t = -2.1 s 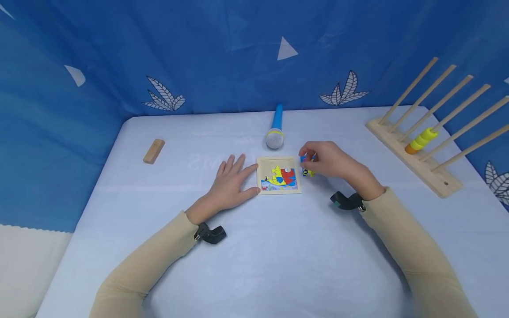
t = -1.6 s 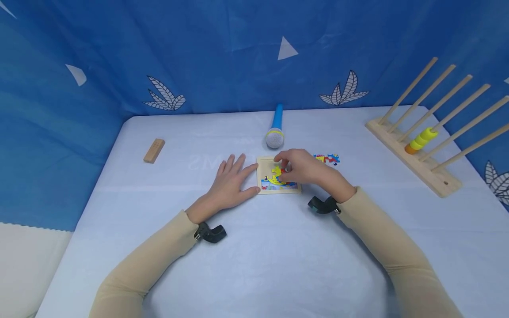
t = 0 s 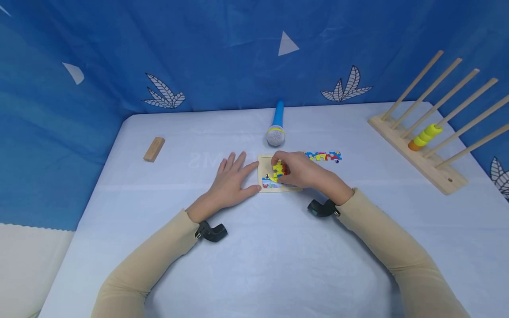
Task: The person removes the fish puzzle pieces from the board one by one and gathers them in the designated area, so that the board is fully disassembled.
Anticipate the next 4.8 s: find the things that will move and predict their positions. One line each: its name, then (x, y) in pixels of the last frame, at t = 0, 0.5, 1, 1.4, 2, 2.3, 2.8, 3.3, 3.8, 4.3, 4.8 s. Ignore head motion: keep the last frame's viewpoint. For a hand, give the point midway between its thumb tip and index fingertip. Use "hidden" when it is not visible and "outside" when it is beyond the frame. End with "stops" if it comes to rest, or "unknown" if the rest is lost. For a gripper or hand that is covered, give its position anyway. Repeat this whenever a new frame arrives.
yellow fish-body puzzle piece: (278, 169) (277, 168) (284, 162) (318, 156) (324, 164) stops
right hand: (274, 175) (274, 173) (282, 165) (317, 158) (324, 164) stops

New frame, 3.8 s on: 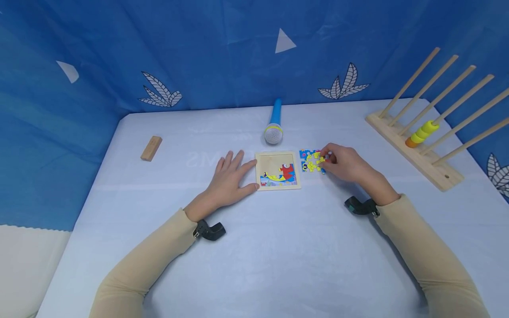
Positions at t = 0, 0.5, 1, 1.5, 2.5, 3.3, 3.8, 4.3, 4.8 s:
right hand: (322, 161) (323, 163) (323, 164) (323, 164) (290, 160) (284, 172) (285, 173) (285, 170) (288, 167)

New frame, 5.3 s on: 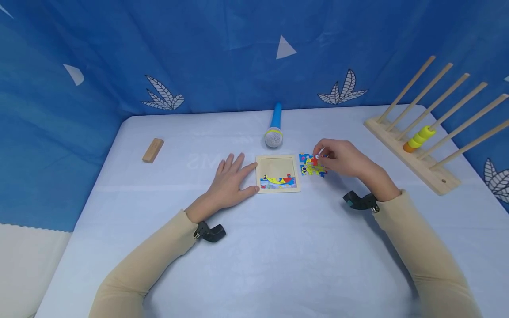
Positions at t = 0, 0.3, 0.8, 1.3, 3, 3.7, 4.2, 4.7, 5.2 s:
red fish-tail puzzle piece: (317, 159) (332, 161) (333, 167) stops
right hand: (317, 159) (333, 160) (335, 166) (335, 167) (337, 165) (334, 157) (281, 163) (263, 176) (261, 181)

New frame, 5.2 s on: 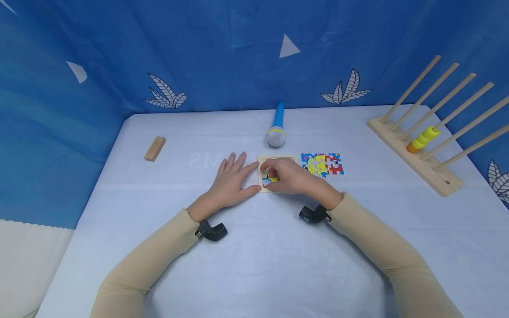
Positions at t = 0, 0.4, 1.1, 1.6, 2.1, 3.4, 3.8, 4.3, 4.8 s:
blue corner puzzle piece with small crab: (267, 181) (267, 180) (268, 179) (269, 179) (269, 179) (313, 175) stops
right hand: (263, 180) (263, 182) (263, 184) (267, 181) (267, 181) (312, 177) (310, 180) stops

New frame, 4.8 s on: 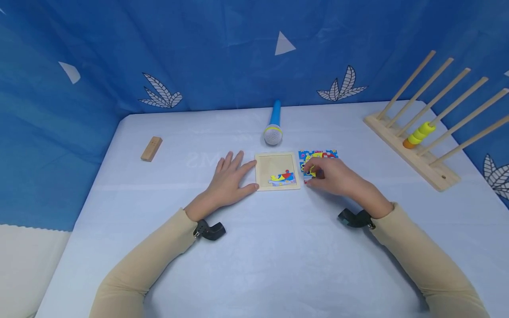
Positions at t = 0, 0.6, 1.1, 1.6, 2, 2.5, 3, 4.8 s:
right hand: (307, 179) (306, 182) (310, 181) (309, 182) (313, 178) (316, 173) (290, 170) (277, 182)

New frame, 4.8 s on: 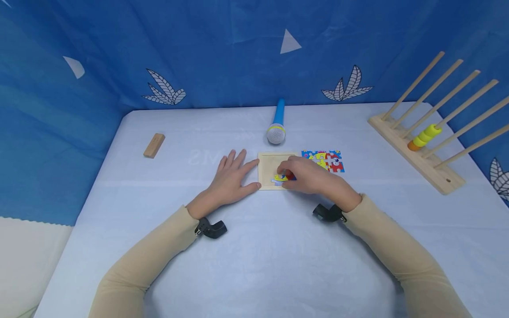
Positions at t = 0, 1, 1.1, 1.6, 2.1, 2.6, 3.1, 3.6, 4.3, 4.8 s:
yellow and blue fish-belly puzzle piece: (280, 178) (279, 178) (280, 178) (280, 178) (278, 178) (293, 171) (325, 174) (325, 178) stops
right hand: (280, 181) (274, 183) (275, 183) (277, 183) (278, 180) (295, 170) (327, 174) (327, 178) stops

